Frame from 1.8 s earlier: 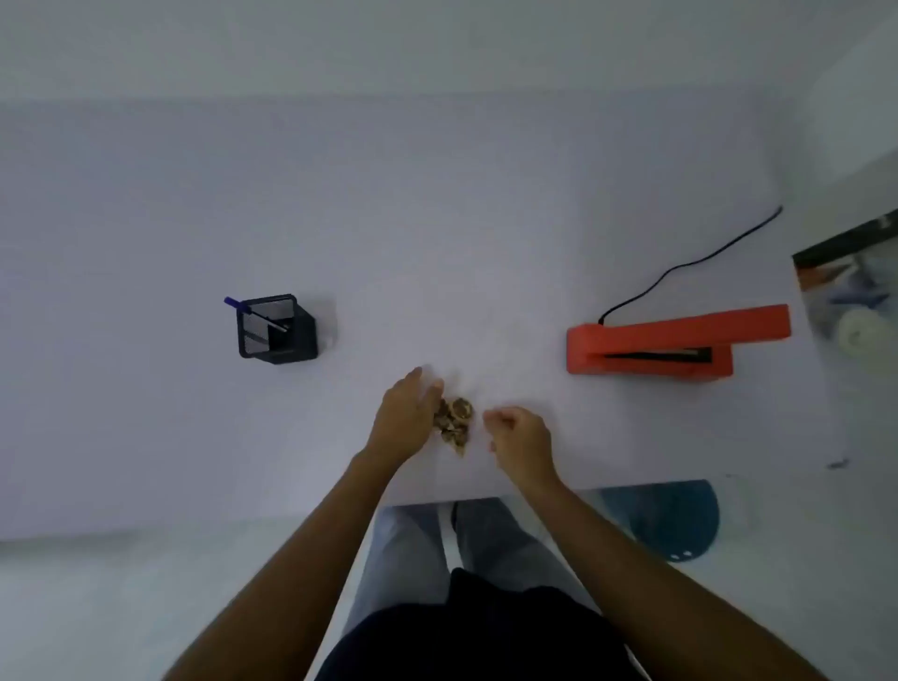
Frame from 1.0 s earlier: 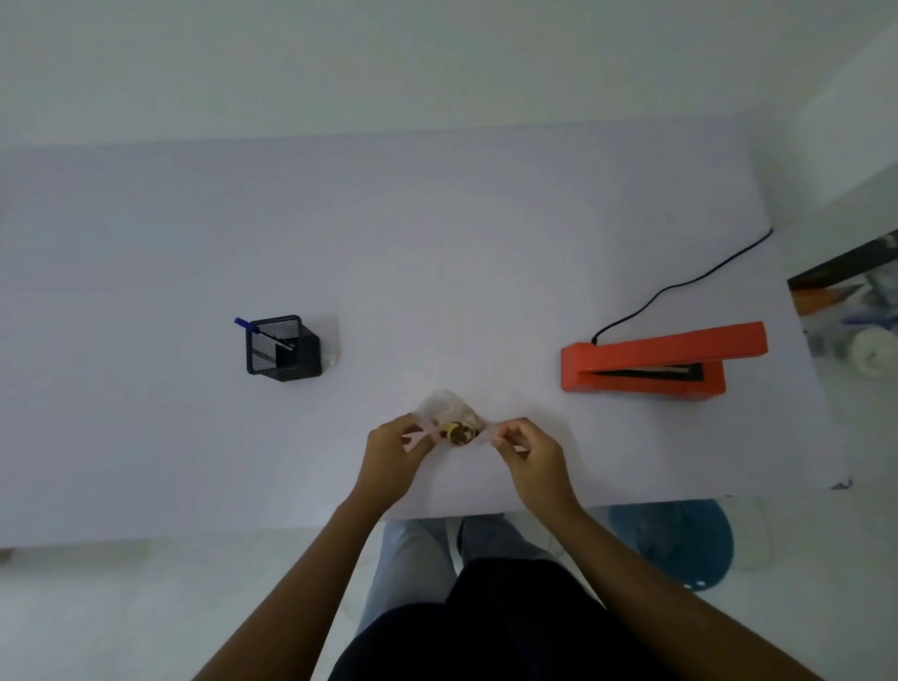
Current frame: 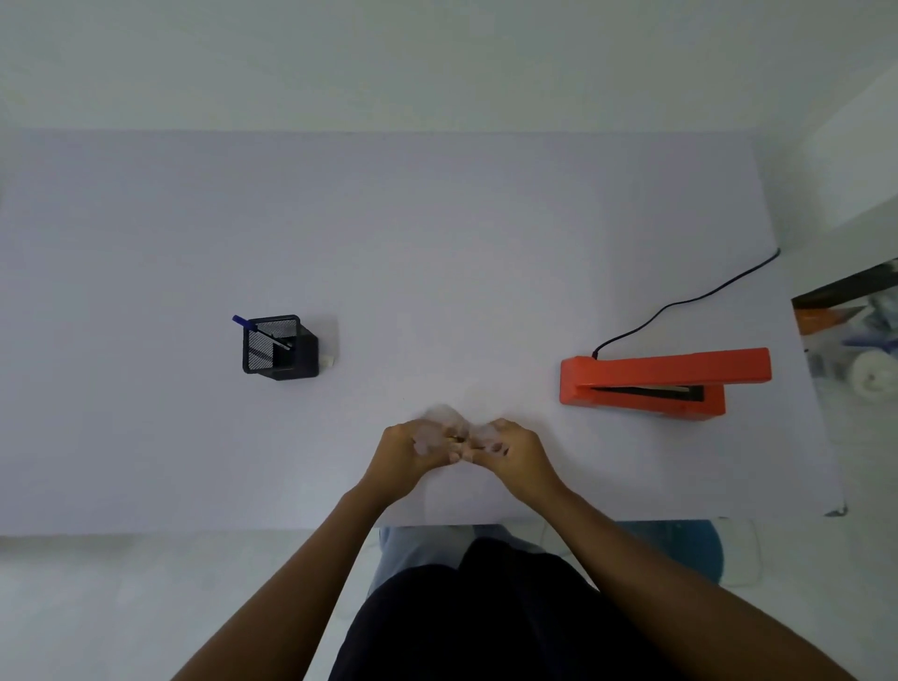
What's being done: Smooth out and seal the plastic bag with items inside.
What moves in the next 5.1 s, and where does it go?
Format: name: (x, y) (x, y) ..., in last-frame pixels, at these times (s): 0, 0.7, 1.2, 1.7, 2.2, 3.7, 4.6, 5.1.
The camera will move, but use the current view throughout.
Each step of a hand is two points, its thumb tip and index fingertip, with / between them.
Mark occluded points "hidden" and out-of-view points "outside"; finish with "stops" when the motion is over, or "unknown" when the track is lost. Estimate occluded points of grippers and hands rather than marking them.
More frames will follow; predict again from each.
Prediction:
clear plastic bag with gold items: (457, 433) (447, 419) (448, 421) (456, 407) (455, 411) (452, 414) (461, 402) (463, 405)
left hand: (455, 449)/(455, 437) (429, 424)/(433, 422) (426, 424)/(418, 436) (449, 449)/(444, 439) (493, 475)/(463, 433) (503, 501)/(474, 429) stops
right hand: (465, 453)/(467, 440) (470, 429)/(469, 424) (470, 437)/(469, 441) (464, 435)/(473, 449) (493, 413)/(494, 428) (448, 377)/(433, 385) (463, 396)/(445, 407) (487, 326)/(470, 336)

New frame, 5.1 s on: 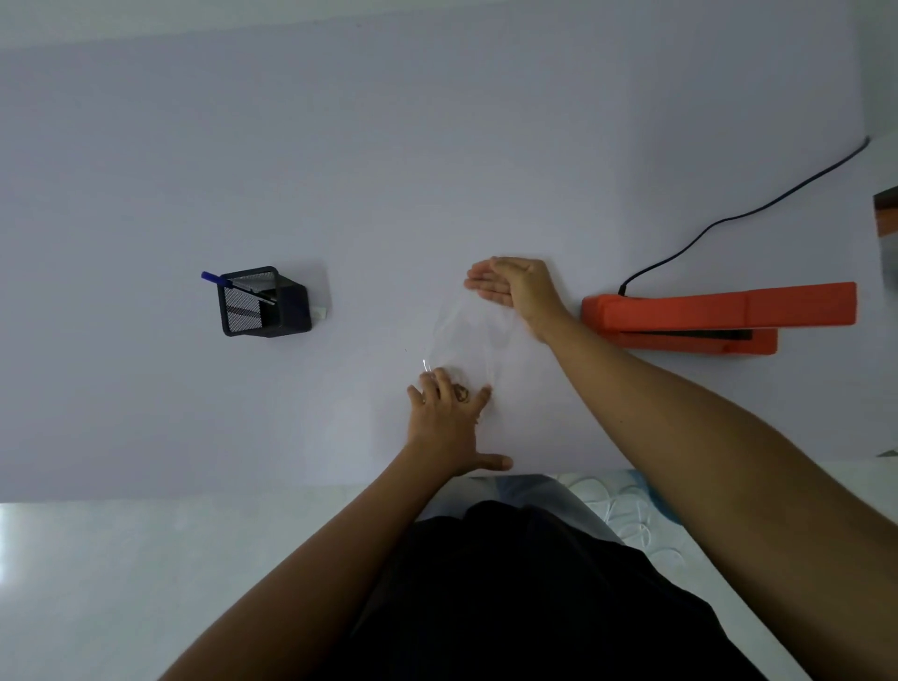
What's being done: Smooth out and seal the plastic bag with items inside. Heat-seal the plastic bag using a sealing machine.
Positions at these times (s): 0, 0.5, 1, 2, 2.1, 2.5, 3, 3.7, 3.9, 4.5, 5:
clear plastic bag with gold items: (469, 354) (464, 368) (464, 364) (470, 363) (469, 360) (465, 356) (467, 386) (696, 400) (741, 393) (708, 394) (696, 362)
left hand: (512, 462)/(484, 381) (510, 461)/(484, 383) (512, 462)/(485, 381) (511, 459)/(484, 381) (511, 454)/(484, 380) (505, 447)/(482, 383) (466, 352)/(465, 338) (679, 374)/(660, 389) (724, 395)/(704, 399) (681, 400)/(680, 415) (669, 344)/(674, 354)
right hand: (493, 263)/(474, 275) (459, 323)/(441, 338) (490, 247)/(472, 259) (541, 314)/(529, 310) (533, 339)/(534, 326) (475, 335)/(485, 325) (500, 365)/(503, 359) (731, 401)/(730, 390) (767, 414)/(767, 402) (736, 412)/(729, 411) (725, 355)/(708, 367)

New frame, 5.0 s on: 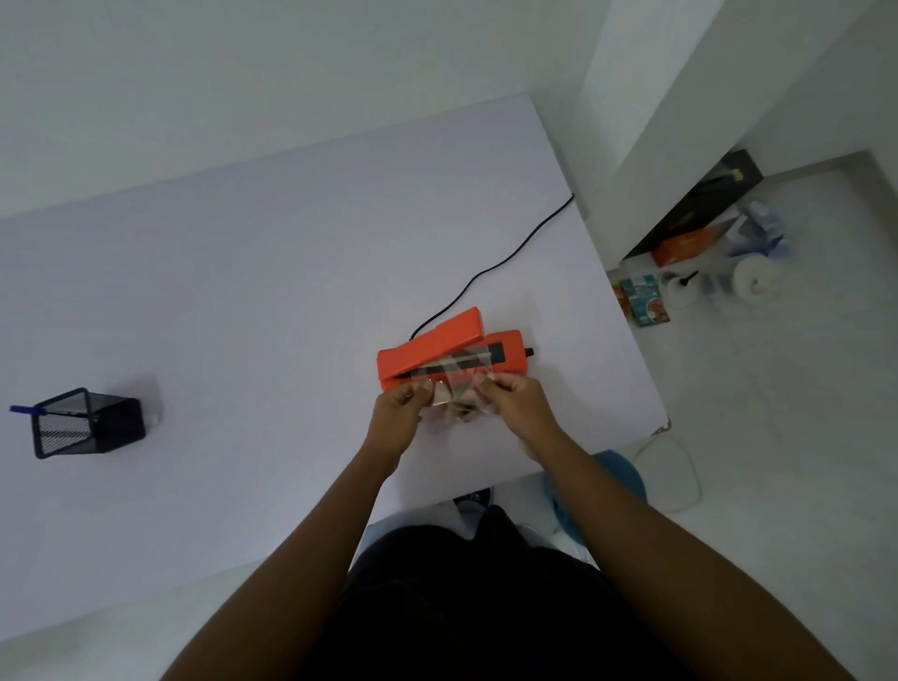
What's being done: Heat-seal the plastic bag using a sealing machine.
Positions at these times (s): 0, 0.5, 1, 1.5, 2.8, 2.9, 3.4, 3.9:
right hand: (477, 379)/(475, 392) (482, 386)/(476, 394) (482, 386)/(474, 398) (481, 379)/(480, 394) (482, 377)/(480, 390) (483, 377)/(481, 390) (516, 337)/(514, 365) (483, 319)/(496, 328)

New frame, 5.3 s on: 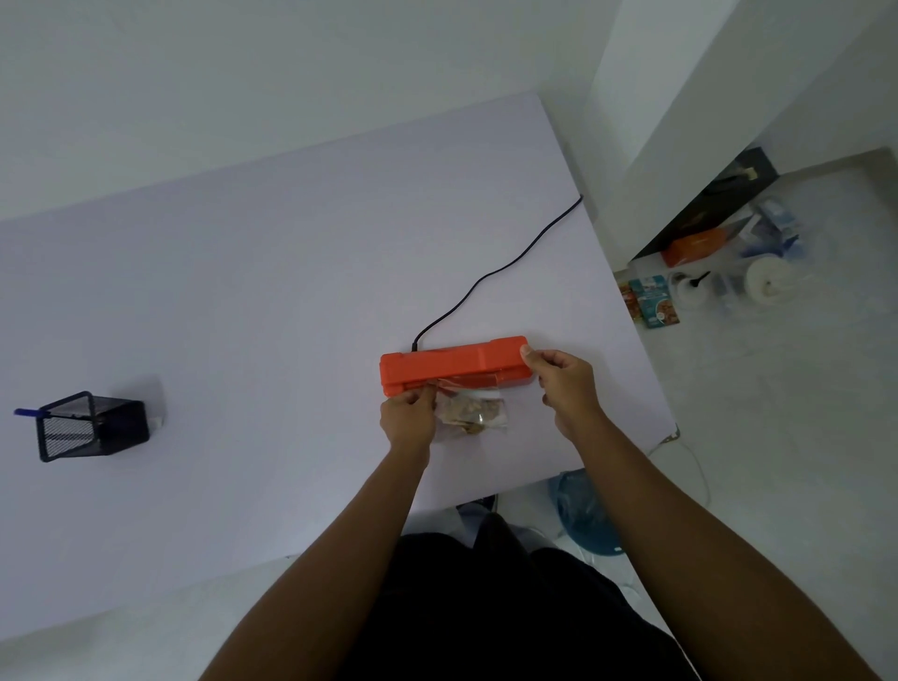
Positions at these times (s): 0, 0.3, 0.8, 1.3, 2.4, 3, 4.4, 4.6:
clear plastic bag with gold items: (469, 406) (469, 406) (468, 406) (471, 406) (468, 402) (469, 396) (302, 443) (278, 423)
left hand: (429, 387)/(436, 404) (429, 386)/(438, 402) (429, 387)/(435, 405) (431, 385)/(434, 408) (433, 382)/(430, 391) (431, 379)/(436, 394) (209, 438)/(220, 416) (240, 461)/(222, 433)
right hand: (524, 349)/(524, 360) (524, 348)/(526, 361) (524, 348)/(526, 360) (524, 347)/(528, 361) (455, 325)/(451, 329) (519, 372)/(513, 358) (312, 460)/(308, 454) (281, 443)/(284, 441)

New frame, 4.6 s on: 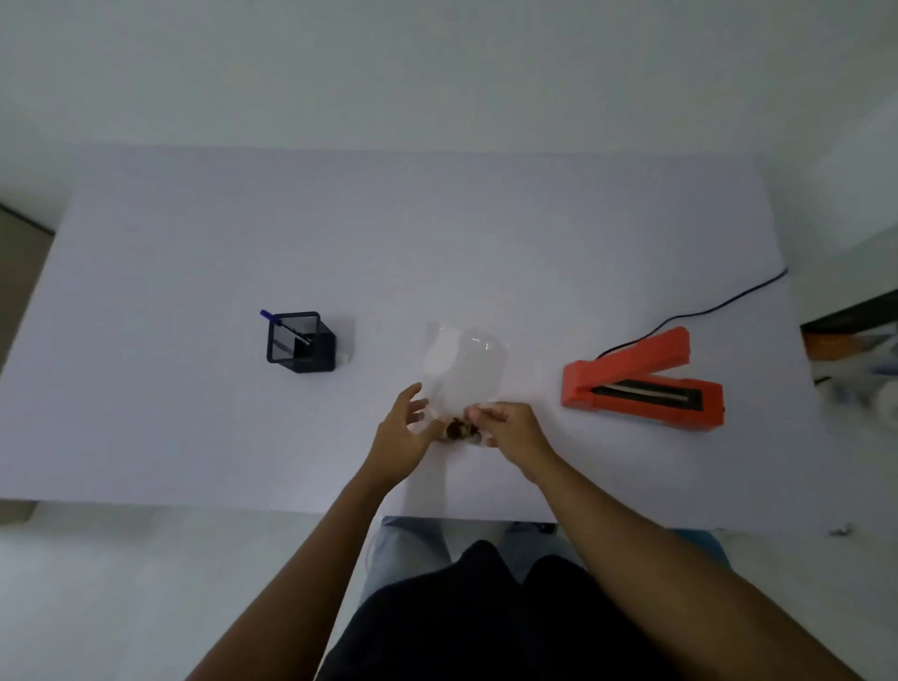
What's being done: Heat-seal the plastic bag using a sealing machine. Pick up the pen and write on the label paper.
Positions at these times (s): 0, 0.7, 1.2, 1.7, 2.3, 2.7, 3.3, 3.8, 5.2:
black mesh pen holder: (300, 343) (300, 343) (295, 346) (309, 309) (323, 262) stops
blue pen: (285, 327) (285, 327) (280, 324) (300, 270) (385, 280) (374, 274) (431, 250) (376, 346) (365, 340)
small blue pen cap: hidden hidden hidden (292, 293) (347, 285) (331, 288) (310, 332) (297, 362) hidden
left hand: (445, 417)/(420, 386) (362, 372)/(362, 363) (271, 345)/(267, 347) (271, 311)/(270, 334) (291, 259)/(292, 286) (331, 284)/(324, 301) (278, 324)/(287, 344) (294, 361)/(292, 369) (324, 366)/(326, 356)
right hand: (471, 413)/(467, 411) (425, 366)/(431, 350) (291, 339)/(290, 337) (320, 278)/(293, 263) (381, 253)/(360, 280) (366, 260)/(353, 275) (424, 243)/(418, 253) (366, 338)/(356, 354) (352, 325)/(345, 334)

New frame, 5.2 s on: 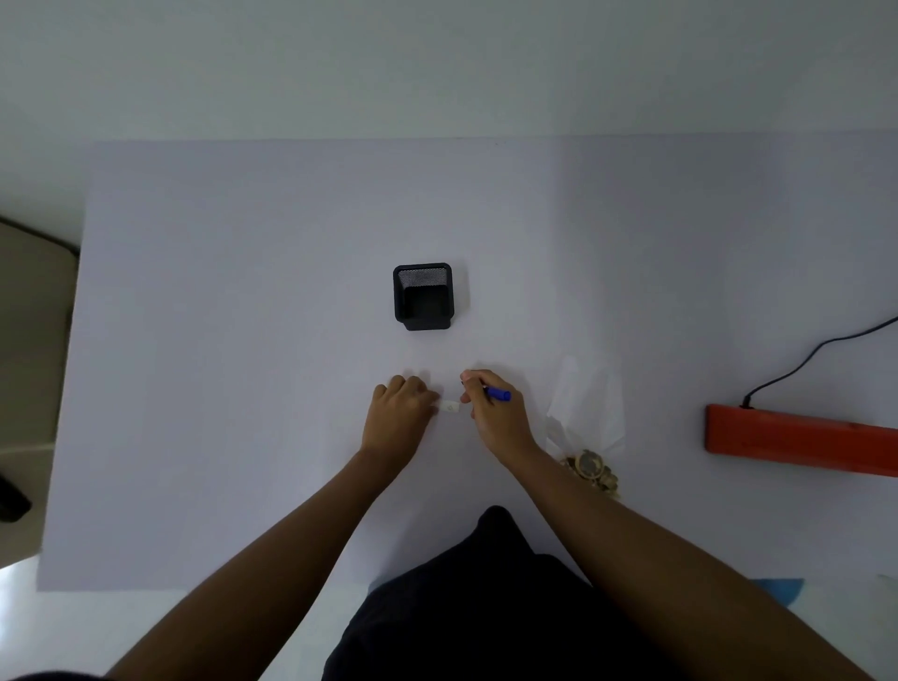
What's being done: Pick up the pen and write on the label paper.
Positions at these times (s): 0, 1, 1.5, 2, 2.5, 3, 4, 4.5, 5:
blue pen: (487, 393) (486, 408) (486, 406) (489, 410) stops
left hand: (430, 415)/(429, 402) (445, 426)/(446, 427) (458, 419)/(450, 421) (465, 423)/(456, 405) (463, 418)/(457, 405) stops
right hand: (470, 376)/(463, 387) (469, 393)/(471, 423) (467, 394)/(469, 419) (471, 398)/(469, 419) (472, 400)/(468, 418) stops

